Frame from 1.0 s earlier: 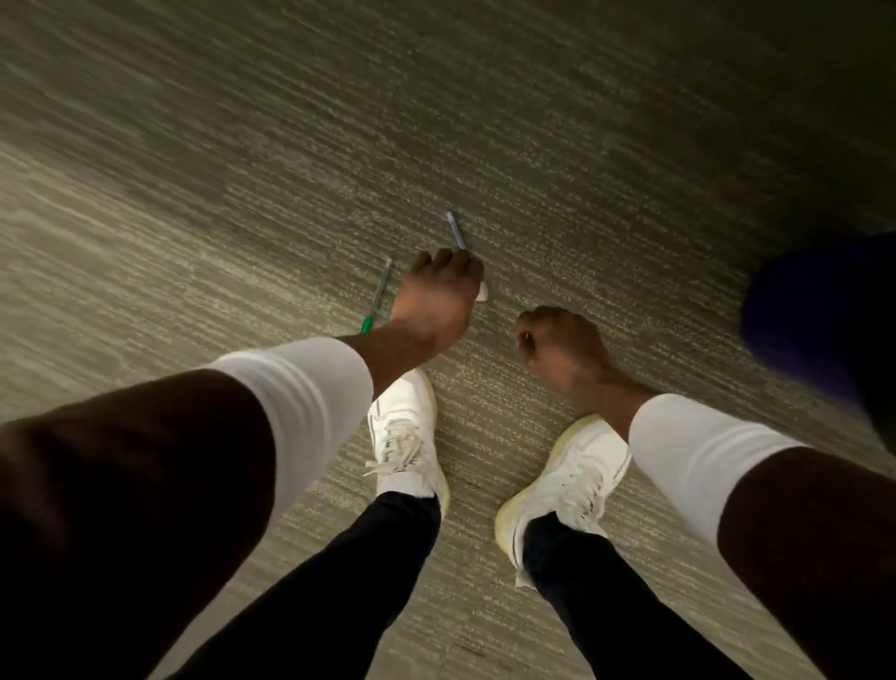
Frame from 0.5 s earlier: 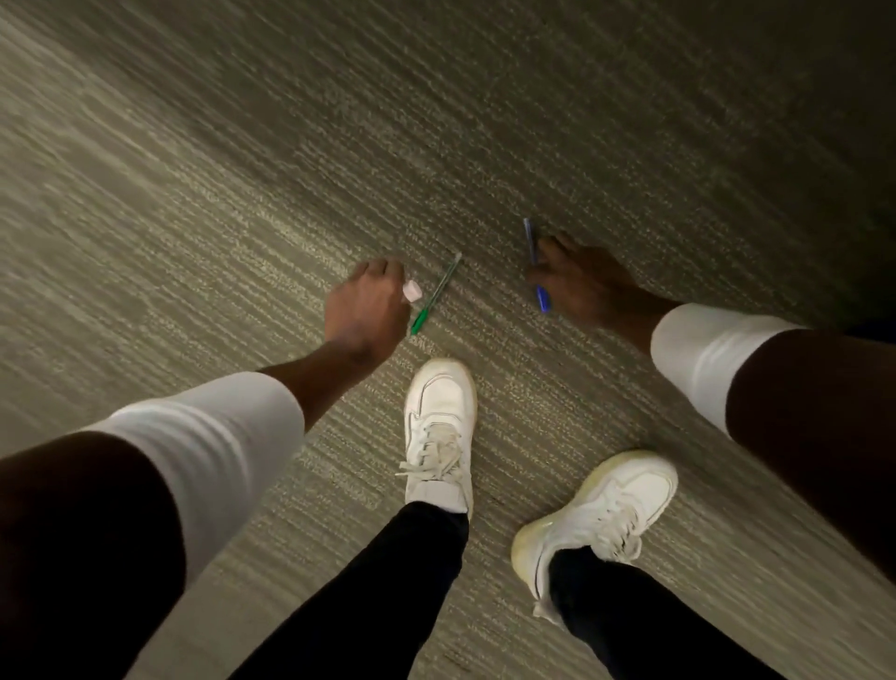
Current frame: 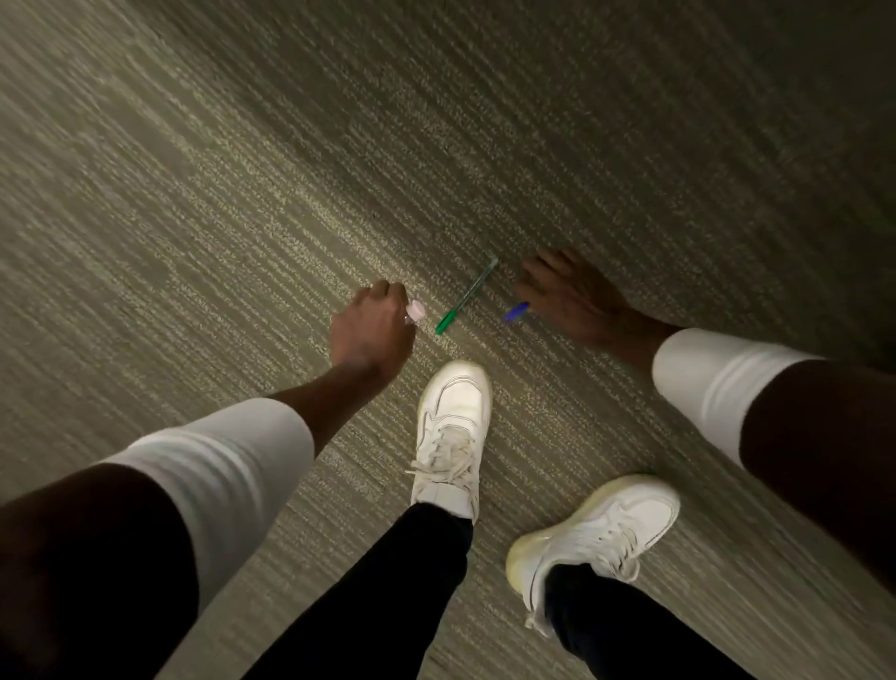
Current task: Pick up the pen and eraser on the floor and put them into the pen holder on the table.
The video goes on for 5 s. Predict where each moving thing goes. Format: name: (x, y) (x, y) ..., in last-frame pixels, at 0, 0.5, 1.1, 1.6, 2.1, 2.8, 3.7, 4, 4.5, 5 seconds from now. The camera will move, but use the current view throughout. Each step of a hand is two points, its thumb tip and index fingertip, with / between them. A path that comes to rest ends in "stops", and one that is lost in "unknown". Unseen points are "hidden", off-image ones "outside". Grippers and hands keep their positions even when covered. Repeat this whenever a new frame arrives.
blue pen: (526, 304) (448, 317) (475, 313) (763, 449) hidden hidden hidden hidden hidden hidden
green pen: (466, 296) (444, 318) (457, 302) (685, 379) outside hidden hidden hidden hidden hidden
small pink eraser: (416, 311) (391, 316) (426, 331) (573, 348) hidden hidden hidden hidden hidden hidden
left hand: (412, 322)/(398, 303) (386, 327)/(374, 309) (425, 341)/(412, 318) (576, 379)/(554, 361) unknown
right hand: (548, 307)/(534, 291) (469, 301)/(463, 295) (500, 320)/(490, 304) (679, 425)/(701, 420) unknown

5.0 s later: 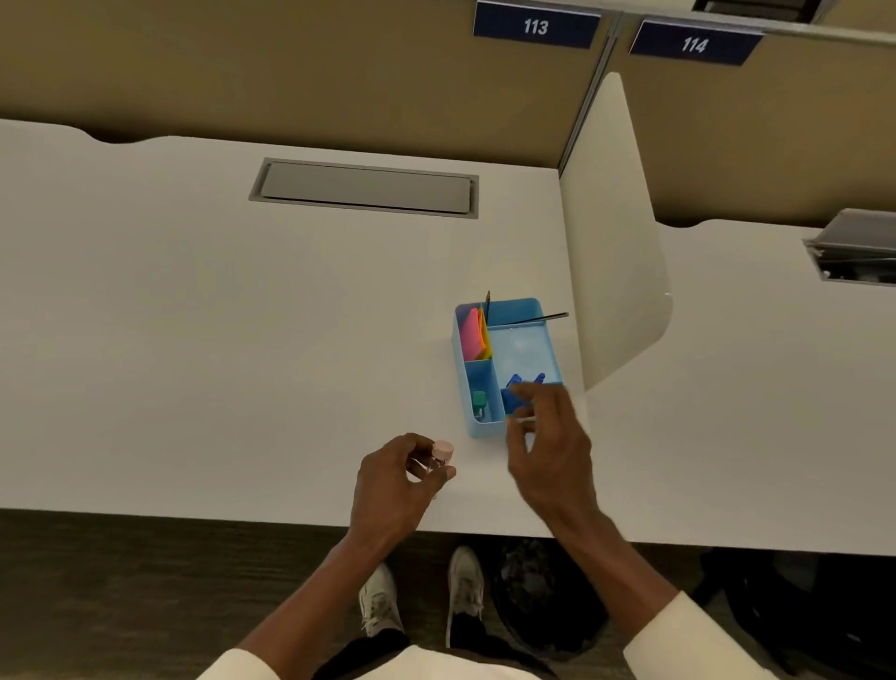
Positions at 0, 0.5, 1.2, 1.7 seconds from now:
green pen: (525, 392) (513, 410) stops
small pink eraser: (442, 451) (484, 460) (563, 384) (542, 408)
left hand: (455, 463)/(438, 447) (489, 473)/(481, 456) (454, 494)/(447, 491) (437, 498)/(430, 495)
right hand: (507, 420)/(518, 393) (480, 457)/(493, 445) (554, 388)/(571, 378) (542, 405)/(561, 393)

